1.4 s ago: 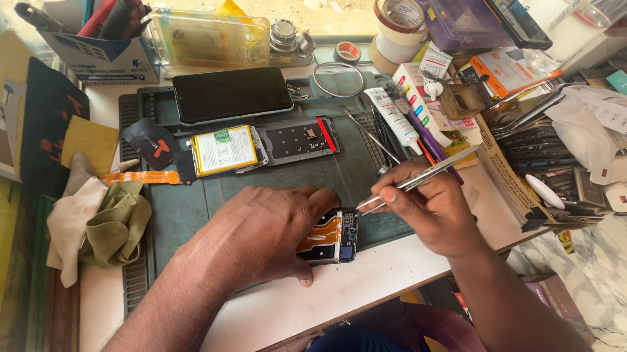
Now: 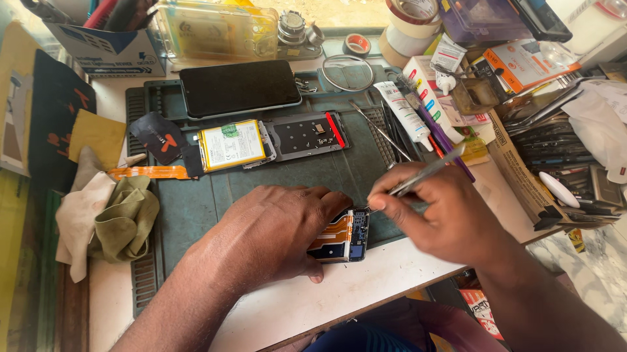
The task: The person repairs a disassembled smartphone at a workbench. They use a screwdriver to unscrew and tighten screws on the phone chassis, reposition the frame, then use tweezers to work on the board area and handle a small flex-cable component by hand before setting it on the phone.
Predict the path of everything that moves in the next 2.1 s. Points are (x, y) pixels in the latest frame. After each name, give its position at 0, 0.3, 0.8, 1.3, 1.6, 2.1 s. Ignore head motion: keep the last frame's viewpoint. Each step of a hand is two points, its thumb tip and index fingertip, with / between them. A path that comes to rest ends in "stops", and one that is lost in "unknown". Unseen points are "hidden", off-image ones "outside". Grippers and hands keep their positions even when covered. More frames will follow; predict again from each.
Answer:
metal tweezers: (413, 182) (389, 166) (369, 173) (389, 160) (398, 159) (366, 172)
right hand: (379, 202)/(379, 198) (373, 183)/(369, 191) (365, 176)/(362, 189) (377, 176)/(371, 185) (377, 189)/(374, 197) (363, 175)/(361, 191)

